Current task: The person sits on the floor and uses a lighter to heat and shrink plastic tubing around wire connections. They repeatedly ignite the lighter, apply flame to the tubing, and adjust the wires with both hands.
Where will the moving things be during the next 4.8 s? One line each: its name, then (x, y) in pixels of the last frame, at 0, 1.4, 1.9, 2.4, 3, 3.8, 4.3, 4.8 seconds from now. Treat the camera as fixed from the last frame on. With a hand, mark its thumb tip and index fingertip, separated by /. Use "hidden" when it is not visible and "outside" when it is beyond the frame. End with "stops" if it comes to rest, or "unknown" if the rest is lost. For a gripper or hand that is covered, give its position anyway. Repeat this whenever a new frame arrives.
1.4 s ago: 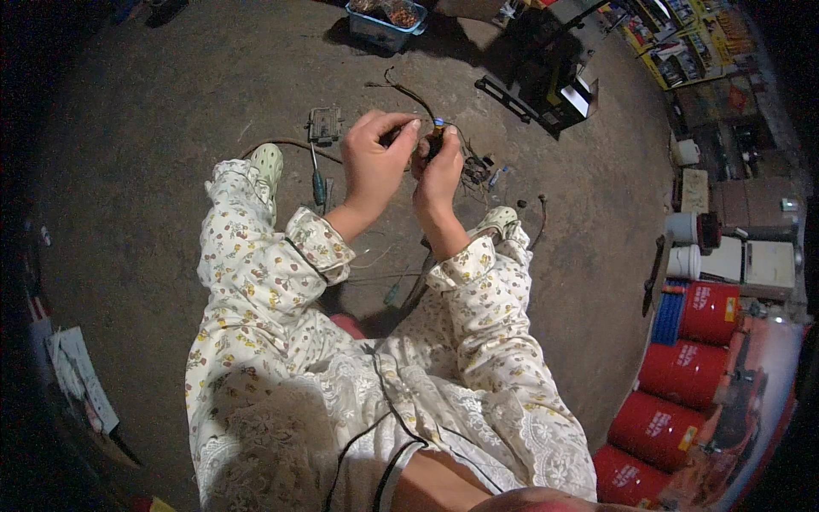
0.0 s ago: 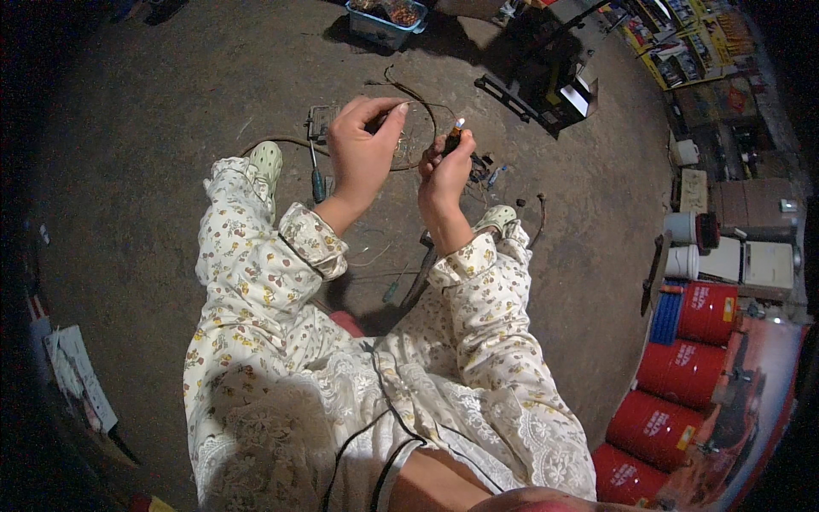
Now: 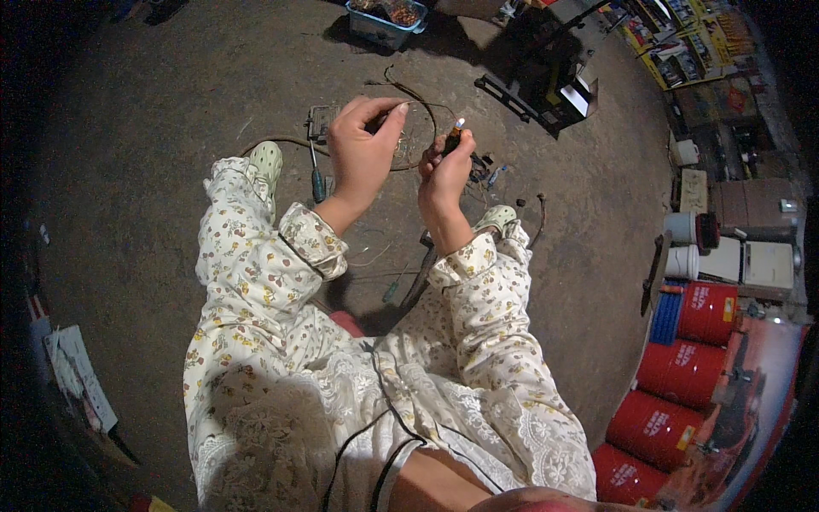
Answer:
black and yellow lighter: (452, 141) (455, 141) (451, 140) (435, 144) (436, 143) (434, 145) (449, 142) (455, 143)
thin copper wire: (438, 106) (439, 109) (443, 116) (450, 123) (451, 126) (450, 126) (443, 119) (436, 112)
left hand: (402, 110)/(401, 107) (398, 111)/(400, 111) (405, 118)/(409, 118) (409, 122)/(414, 123) (411, 124)/(416, 127) (412, 126)/(416, 129) (406, 123)/(408, 123) (398, 113)/(400, 116)
right hand: (470, 132)/(442, 148) (468, 130)/(442, 153) (464, 129)/(440, 152) (451, 129)/(426, 156) (452, 131)/(427, 158) (448, 130)/(426, 158) (460, 130)/(438, 156) (465, 132)/(443, 154)

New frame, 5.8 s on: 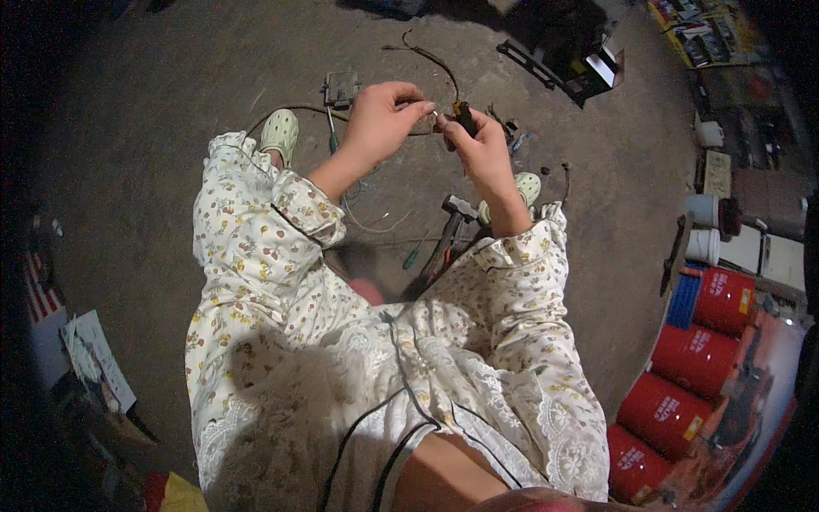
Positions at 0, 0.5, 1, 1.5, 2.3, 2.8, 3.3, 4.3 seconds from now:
black and yellow lighter: (465, 119) (469, 121) (580, 125) (453, 160) (460, 169) (466, 178) (447, 97) (316, 82)
thin copper wire: (436, 116) (437, 119) (397, 98) (431, 161) (431, 172) (447, 178) (427, 93) hidden
gray metal box with long brown cable: (340, 88) (340, 88) (340, 88) (340, 88) (340, 88) (340, 88) (340, 88) (298, 98)
left hand: (428, 106)/(421, 103) (386, 64)/(378, 65) (389, 88)/(382, 89) (429, 158)/(418, 156) (401, 142)/(402, 136) (400, 162)/(404, 139) (343, 178)/(343, 159) (326, 189)/(325, 154)
right hand: (442, 121)/(443, 129) (451, 126)/(450, 141) (568, 122)/(573, 122) (436, 169)/(439, 167) (446, 183)/(449, 189) (450, 183)/(450, 190) (434, 92)/(428, 98) (306, 87)/(314, 90)

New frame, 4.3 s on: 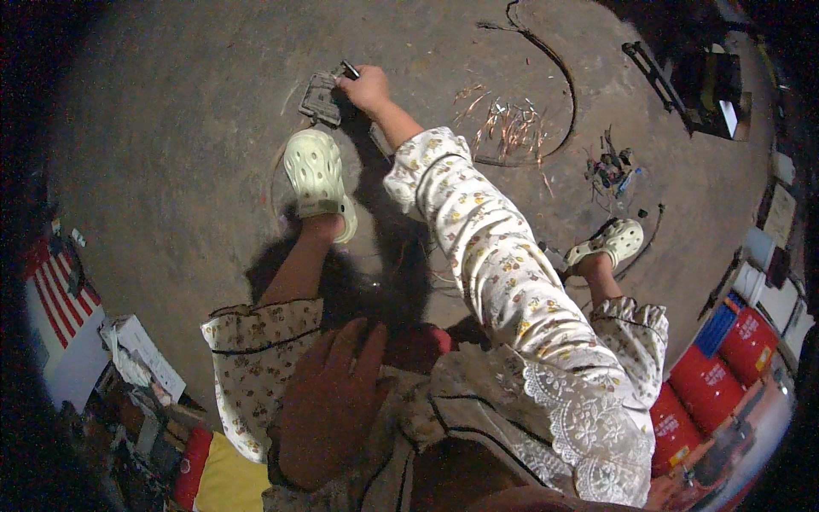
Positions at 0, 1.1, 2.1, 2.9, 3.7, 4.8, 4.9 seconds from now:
black and yellow lighter: (351, 70) (485, 121) hidden (505, 238) (640, 315) (709, 365) (705, 362)
thin blue wire: hidden hidden hidden (469, 250) (567, 316) (650, 354) (658, 345)
left hand: (383, 385)/(374, 330) (399, 363)/(396, 329) (431, 268)/(429, 255) (465, 247)/(459, 241) (504, 335)/(502, 323) (611, 360)/(603, 339) (619, 352)/(612, 322)
right hand: (335, 82)/(350, 81) (469, 121)/(470, 126) (478, 267)/(487, 271) (489, 237)/(490, 242) (632, 308)/(631, 292) (704, 359)/(694, 344) (703, 356)/(692, 338)

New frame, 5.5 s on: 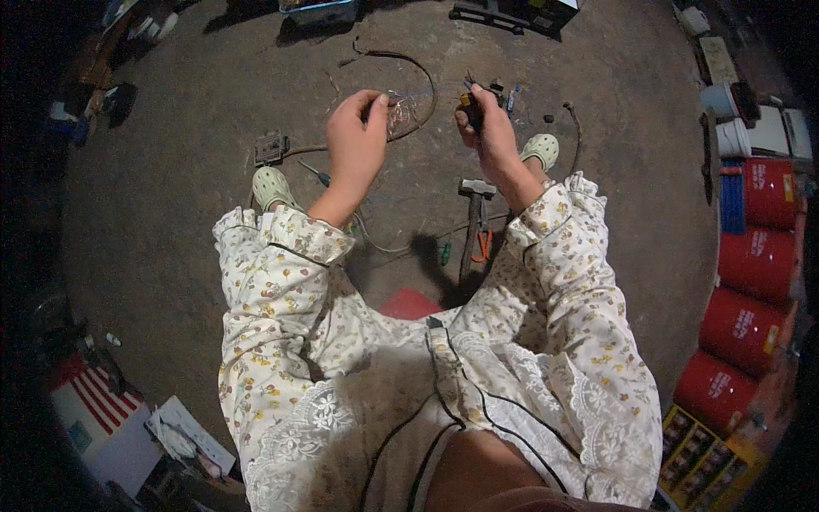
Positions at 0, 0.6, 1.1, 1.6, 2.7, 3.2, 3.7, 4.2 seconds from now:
black and yellow lighter: (471, 111) (446, 113) (452, 109) (451, 109) (466, 98) (469, 94) (489, 83) (489, 82)
thin blue wire: (424, 93) (439, 93) (443, 90) (448, 88) (451, 84) (445, 77) stops
left hand: (383, 98)/(381, 101) (403, 104)/(400, 104) (403, 100)/(403, 100) (408, 99)/(402, 97) (399, 96)/(399, 99) (394, 90)/(393, 94) stops
right hand: (479, 88)/(461, 112) (453, 94)/(440, 122) (459, 89)/(445, 120) (459, 88)/(447, 123) (475, 81)/(461, 113) (476, 79)/(464, 108) (495, 71)/(482, 96) (495, 71)/(480, 95)

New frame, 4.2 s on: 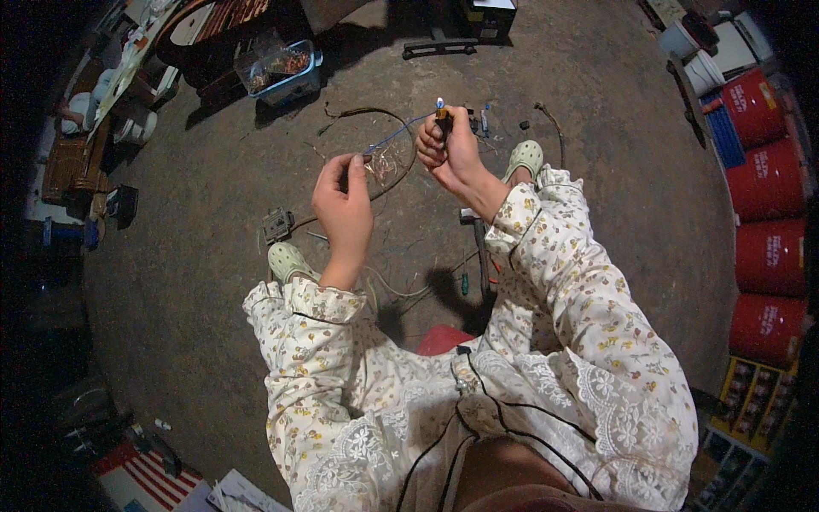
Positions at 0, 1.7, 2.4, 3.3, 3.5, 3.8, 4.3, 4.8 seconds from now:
black and yellow lighter: (444, 120) (415, 162) (404, 164) (404, 164) (404, 164) (404, 164) (405, 163) (414, 155)
thin blue wire: (399, 131) (395, 135) (404, 140) (405, 141) (405, 140) (404, 140) (404, 142) (373, 155)
left hand: (355, 159)/(356, 159) (359, 157)/(362, 161) (370, 159)/(375, 163) (370, 158)/(374, 163) (369, 160)/(374, 163) (368, 161)/(373, 163) (366, 159)/(373, 162) (341, 165)/(334, 166)
right hand: (447, 107)/(440, 136) (412, 140)/(407, 174) (404, 147)/(405, 178) (404, 147)/(405, 179) (403, 147)/(407, 178) (401, 148)/(407, 179) (407, 142)/(403, 176) (401, 147)/(410, 165)

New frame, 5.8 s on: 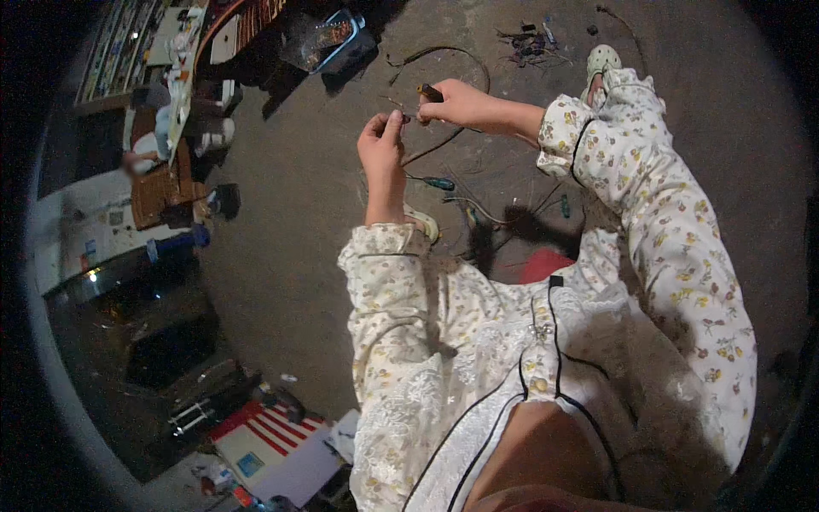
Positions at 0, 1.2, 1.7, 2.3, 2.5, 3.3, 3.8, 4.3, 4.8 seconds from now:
black and yellow lighter: (431, 93) (435, 95) (428, 98) (431, 102) (425, 113) (443, 97) (432, 87) (460, 51) (418, 113)
thin blue wire: (415, 118) (407, 115) (403, 112) (401, 117) (400, 123) (393, 118) (374, 117) (370, 122) (388, 124)
left hand: (396, 112)/(400, 121) (390, 112)/(393, 121) (382, 105)/(389, 114) (371, 108)/(376, 116) (372, 112)/(378, 120) (350, 120)/(356, 127) (325, 129)/(333, 134) (323, 126)/(332, 134) (349, 116)/(357, 124)
right hand: (419, 118)/(434, 121) (413, 115)/(419, 125) (410, 116)/(421, 126) (412, 119)/(425, 137) (408, 131)/(424, 137) (426, 108)/(436, 119) (412, 108)/(415, 117) (434, 65)/(435, 73) (401, 131)/(426, 134)

